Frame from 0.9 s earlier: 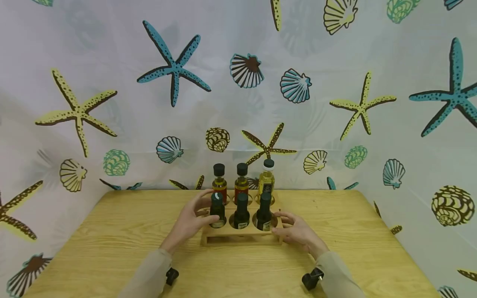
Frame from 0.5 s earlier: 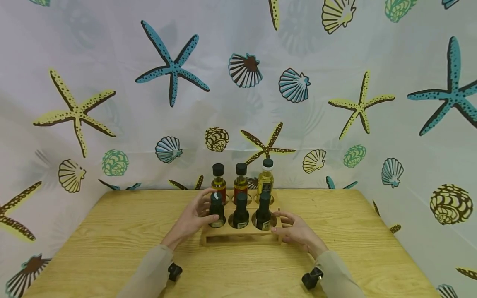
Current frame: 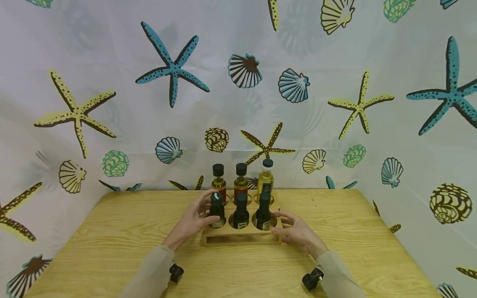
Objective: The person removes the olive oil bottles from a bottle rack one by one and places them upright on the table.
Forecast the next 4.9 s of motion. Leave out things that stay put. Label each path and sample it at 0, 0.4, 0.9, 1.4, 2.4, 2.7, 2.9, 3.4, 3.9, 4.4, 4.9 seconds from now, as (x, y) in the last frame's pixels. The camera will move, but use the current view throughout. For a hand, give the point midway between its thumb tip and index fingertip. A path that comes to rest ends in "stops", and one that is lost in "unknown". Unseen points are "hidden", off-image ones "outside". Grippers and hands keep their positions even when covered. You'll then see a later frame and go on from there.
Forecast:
dark green olive oil bottle with green label: (217, 211) (216, 211) (215, 206) (210, 203) (195, 202) (192, 203) (191, 202) (189, 201) (187, 202) (188, 199) (187, 196)
left hand: (209, 197) (209, 197) (207, 190) (200, 185) (189, 184) (185, 185) (183, 185) (182, 184) (182, 186) (180, 184) (177, 184)

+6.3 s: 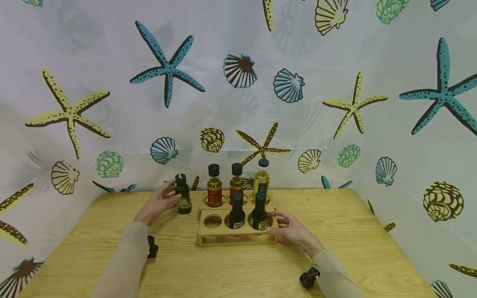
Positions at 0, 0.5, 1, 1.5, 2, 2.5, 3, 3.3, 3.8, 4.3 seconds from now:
left hand: (172, 183) (170, 181) (176, 190) (190, 196) (195, 198) (199, 198) (206, 200) (210, 201) (219, 201) (224, 198)

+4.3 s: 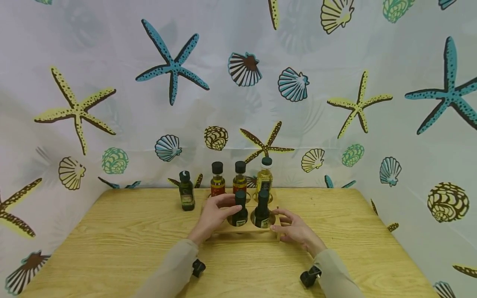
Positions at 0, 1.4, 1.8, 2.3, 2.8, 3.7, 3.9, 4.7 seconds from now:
dark olive oil bottle with white label: (240, 209) (239, 209) (237, 207) (232, 202) (221, 194) (196, 198) (190, 200) hidden
left hand: (227, 195) (228, 190) (227, 187) (221, 180) (210, 174) (188, 177) (180, 179) unknown

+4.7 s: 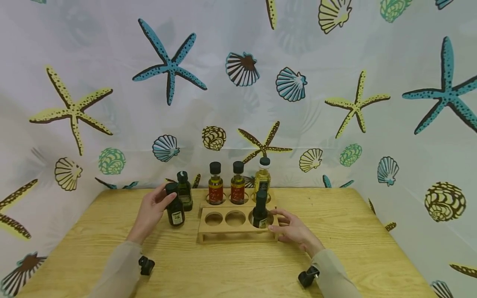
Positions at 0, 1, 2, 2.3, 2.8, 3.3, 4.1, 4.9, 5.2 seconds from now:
dark olive oil bottle with white label: hidden (165, 202) (163, 194) stops

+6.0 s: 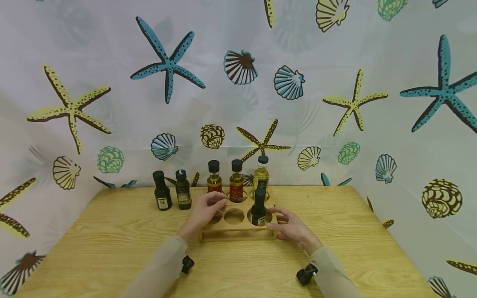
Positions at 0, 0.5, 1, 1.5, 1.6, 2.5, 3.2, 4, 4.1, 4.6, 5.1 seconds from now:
dark olive oil bottle with white label: (259, 208) (259, 208) (259, 208) (259, 208) (259, 208) (259, 206) (259, 205) (254, 200) (253, 199) (238, 196) (223, 197)
left hand: (217, 194) (227, 196) (237, 198) (243, 198) (244, 198) (249, 196) (249, 193) (240, 184) (239, 184) (226, 181) (210, 182)

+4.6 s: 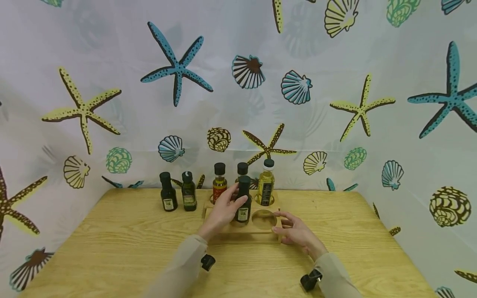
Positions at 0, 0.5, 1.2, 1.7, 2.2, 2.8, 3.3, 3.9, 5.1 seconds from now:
dark olive oil bottle with white label: (243, 199) (228, 200) (212, 200) (199, 201) (192, 201) (180, 205) (170, 209) hidden (146, 196)
left hand: (231, 184) (215, 185) (200, 183) (189, 184) (184, 184) (174, 187) (164, 190) unknown

